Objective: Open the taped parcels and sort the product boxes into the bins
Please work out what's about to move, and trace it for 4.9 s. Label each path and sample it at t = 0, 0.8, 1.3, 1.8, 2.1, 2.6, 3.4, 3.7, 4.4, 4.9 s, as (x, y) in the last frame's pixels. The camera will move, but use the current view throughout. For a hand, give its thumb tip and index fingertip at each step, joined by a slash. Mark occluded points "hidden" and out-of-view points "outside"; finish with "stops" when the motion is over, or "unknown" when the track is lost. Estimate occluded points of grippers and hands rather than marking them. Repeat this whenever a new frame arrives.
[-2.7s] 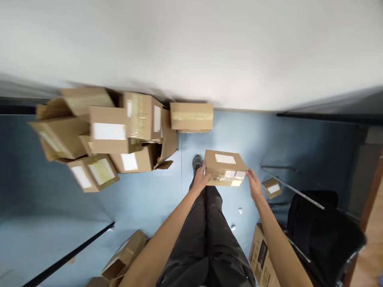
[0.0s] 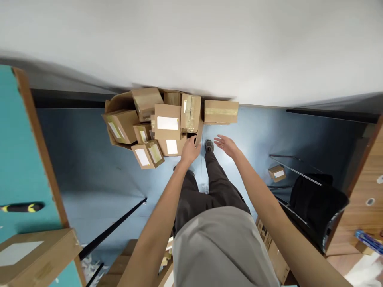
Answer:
cardboard parcel with yellow tape stripe: (221, 112) (218, 112) (231, 149) (189, 184) (97, 203) outside outside stops
large taped parcel with white labels: hidden hidden (218, 116) (218, 116) (218, 116) (218, 116) (218, 116) (218, 116) (219, 114) (237, 148)
left hand: (199, 143)/(197, 135) (210, 121)/(207, 118) (217, 157)/(216, 149) (161, 211)/(153, 191) (26, 272)/(1, 259) unknown
right hand: (219, 136)/(218, 136) (232, 119)/(231, 119) (248, 148)/(247, 153) (211, 206)/(214, 199) (108, 258)/(122, 235) outside (211, 168)/(211, 166) (225, 141)/(225, 142) (227, 124)/(229, 122) (248, 146)/(251, 144)

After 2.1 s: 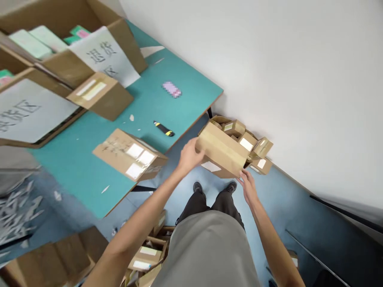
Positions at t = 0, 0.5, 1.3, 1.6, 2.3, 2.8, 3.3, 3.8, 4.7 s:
cardboard parcel with yellow tape stripe: (221, 150) (137, 137) (127, 135) stops
large taped parcel with white labels: (262, 164) (262, 164) (262, 164) (262, 164) (261, 162) (287, 185) (264, 177) (154, 130) (59, 155)
right hand: (240, 173)/(238, 170) (139, 171)/(142, 162) (276, 180)/(274, 180) (271, 178)/(271, 179) (263, 173)/(264, 173) (292, 190)/(292, 192) (279, 185)/(289, 178) (198, 141)/(211, 112) (34, 106)/(61, 125)

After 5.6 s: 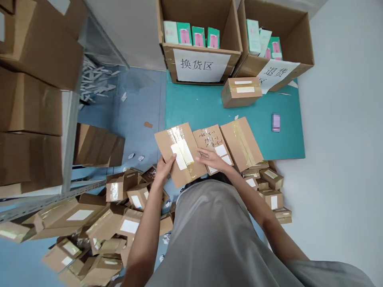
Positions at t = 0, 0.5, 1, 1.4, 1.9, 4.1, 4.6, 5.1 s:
cardboard parcel with handwriting and small labels: (213, 147) (209, 150) (222, 138) (232, 129) (220, 126) (227, 136) (225, 115) (226, 96)
cardboard parcel with yellow tape stripe: (242, 143) (240, 143) (255, 133) (266, 126) (254, 120) (261, 121) (258, 102) (256, 95)
large taped parcel with white labels: (181, 154) (196, 140) (208, 128) (216, 121) (200, 118) (199, 116) (196, 95) (200, 89)
small narrow taped parcel: (242, 92) (242, 92) (242, 92) (242, 92) (242, 92) (242, 92) (221, 96) (224, 85)
right hand: (198, 156)/(195, 146) (255, 140)/(248, 144) unknown

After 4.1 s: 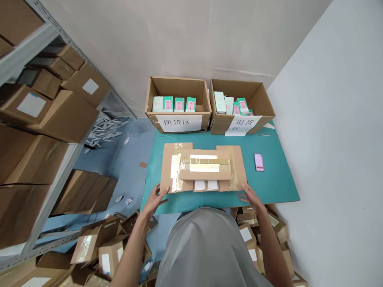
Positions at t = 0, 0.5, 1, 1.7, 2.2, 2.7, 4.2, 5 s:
cardboard parcel with handwriting and small labels: (205, 183) (204, 162) (204, 144) stops
cardboard parcel with yellow tape stripe: (235, 168) (231, 150) (229, 143) stops
large taped parcel with white labels: (174, 167) (173, 148) (178, 143) stops
small narrow taped parcel: (205, 165) (202, 143) (201, 136) (206, 150) (203, 192) (202, 191) (205, 190) (201, 192)
left hand: (167, 183)/(163, 181) (172, 164)/(167, 162) unknown
right hand: (242, 183)/(243, 180) (233, 163)/(234, 160) (228, 163)/(226, 167) (225, 167)/(225, 158) (221, 194)/(219, 191) (222, 206)/(220, 201) (216, 204)/(218, 200) (221, 204)/(218, 202)

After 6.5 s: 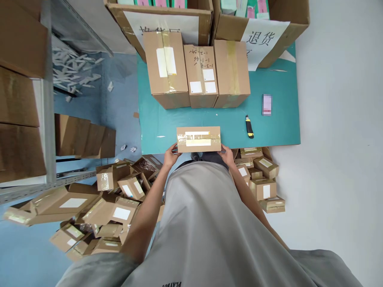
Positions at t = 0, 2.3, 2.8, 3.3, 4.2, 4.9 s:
small narrow taped parcel: (199, 140) (202, 136) (176, 135) (180, 136) (196, 133) (196, 135)
left hand: (182, 152)/(179, 144) (188, 141)/(186, 136) (162, 141)/(162, 140) (164, 139)/(160, 138) (177, 130)/(174, 128) (156, 96)/(143, 94)
right hand: (216, 150)/(217, 145) (218, 140)/(217, 141) (173, 154)/(173, 143) (178, 156)/(184, 140) (216, 130)/(214, 129) (233, 102)/(243, 102)

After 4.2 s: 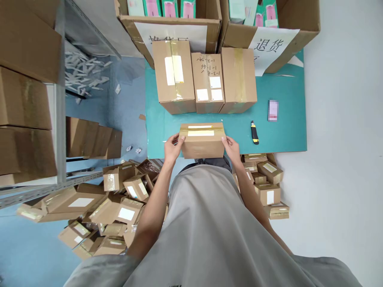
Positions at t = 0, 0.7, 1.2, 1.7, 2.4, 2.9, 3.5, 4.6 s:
cardboard parcel with handwriting and small labels: (208, 81) (208, 81) (218, 83) (230, 81) stops
cardboard parcel with yellow tape stripe: (239, 79) (239, 79) (250, 81) (253, 79) (258, 77) stops
large taped parcel with white labels: (174, 74) (174, 74) (184, 78) (198, 76) stops
small narrow taped parcel: (202, 140) (202, 141) (202, 141) (202, 141) (214, 141) (214, 141) (212, 141) (210, 141)
black and yellow utility knife: (254, 133) (254, 133) (254, 133) (254, 133) (249, 139) (208, 141) (204, 141) (243, 141)
left hand: (183, 137)/(180, 134) (164, 103)/(151, 101) (177, 98)/(170, 95) (190, 98)/(180, 95) (202, 139)/(187, 131) (200, 146)/(198, 134) (199, 146)/(198, 133) (194, 144)/(192, 134)
right hand: (222, 138)/(220, 136) (239, 109)/(249, 109) (250, 104)/(254, 105) unknown

